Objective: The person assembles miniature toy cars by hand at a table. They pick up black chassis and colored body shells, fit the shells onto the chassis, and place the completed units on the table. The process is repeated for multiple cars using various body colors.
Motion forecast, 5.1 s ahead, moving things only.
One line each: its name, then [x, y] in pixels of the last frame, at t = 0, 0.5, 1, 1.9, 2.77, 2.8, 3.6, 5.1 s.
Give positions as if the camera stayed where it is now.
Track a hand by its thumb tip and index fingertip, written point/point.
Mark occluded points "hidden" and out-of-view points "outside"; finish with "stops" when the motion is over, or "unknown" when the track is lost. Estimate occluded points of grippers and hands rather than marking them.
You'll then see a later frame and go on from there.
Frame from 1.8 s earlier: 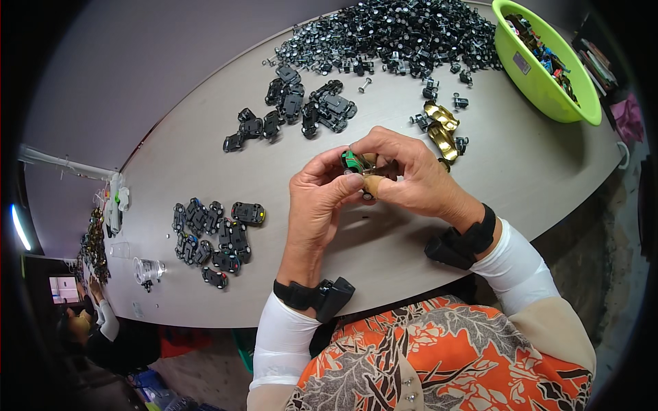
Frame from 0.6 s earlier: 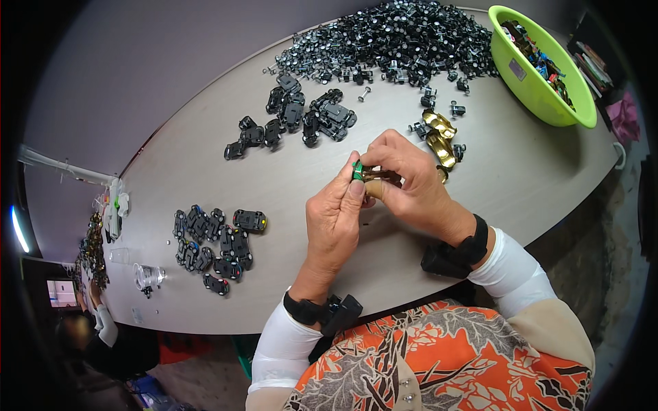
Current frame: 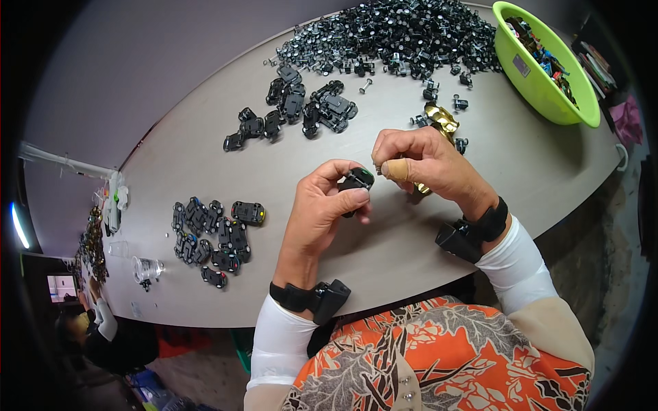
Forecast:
toy car with green and red body: [356, 184] [361, 191] [349, 180] [364, 189] [292, 208] [284, 210] [257, 222] [257, 222]
black toy car chassis: [309, 119] [309, 119] [309, 119] [309, 119] [309, 119] [309, 119] [319, 145] [323, 176]
blue and gold car body shell: [445, 137] [445, 137] [445, 137] [445, 137] hidden hidden [416, 141] [362, 185]
left hand: [367, 191]/[364, 173] [374, 202]/[372, 187] [350, 182]/[343, 159] [368, 192]/[370, 179] [296, 216]/[293, 201] [285, 216]/[282, 200] [322, 147]/[318, 128] [343, 177]/[337, 159]
right hand: [386, 170]/[380, 172] [381, 189]/[376, 184] [379, 169]/[373, 164] [384, 182]/[377, 177] [409, 143]/[399, 133] [420, 127]/[410, 116] [409, 137]/[411, 131] [370, 171]/[372, 161]

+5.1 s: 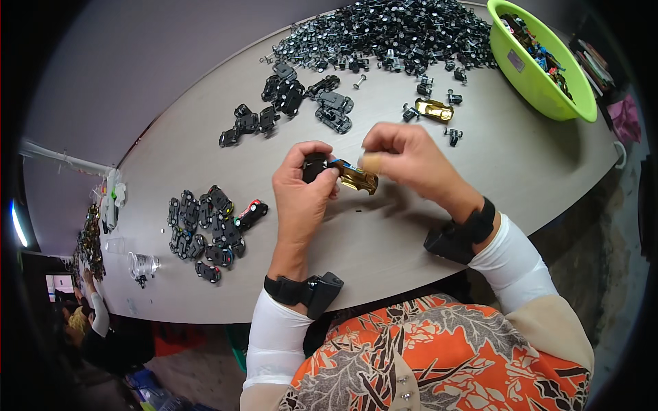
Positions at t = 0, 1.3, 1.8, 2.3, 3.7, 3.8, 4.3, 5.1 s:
black toy car chassis: [317, 169] [334, 192] [335, 160] [341, 159] [361, 178] [361, 179] [370, 174] [353, 185]
blue and gold car body shell: [354, 176] [352, 182] [369, 157] [376, 135] [361, 165] [361, 166] [369, 162] [354, 182]
left hand: [337, 171]/[331, 153] [331, 170]/[336, 159] [348, 170]/[342, 136] [338, 163]/[340, 138] [355, 180]/[349, 148] [354, 181]/[348, 149] [369, 185]/[370, 148] [358, 179]/[360, 168]
right hand: [363, 164]/[366, 154] [360, 191]/[345, 173] [378, 154]/[360, 137] [372, 157]/[371, 124] [365, 180]/[351, 157] [364, 178]/[349, 157] [370, 169]/[367, 153] [377, 166]/[377, 167]

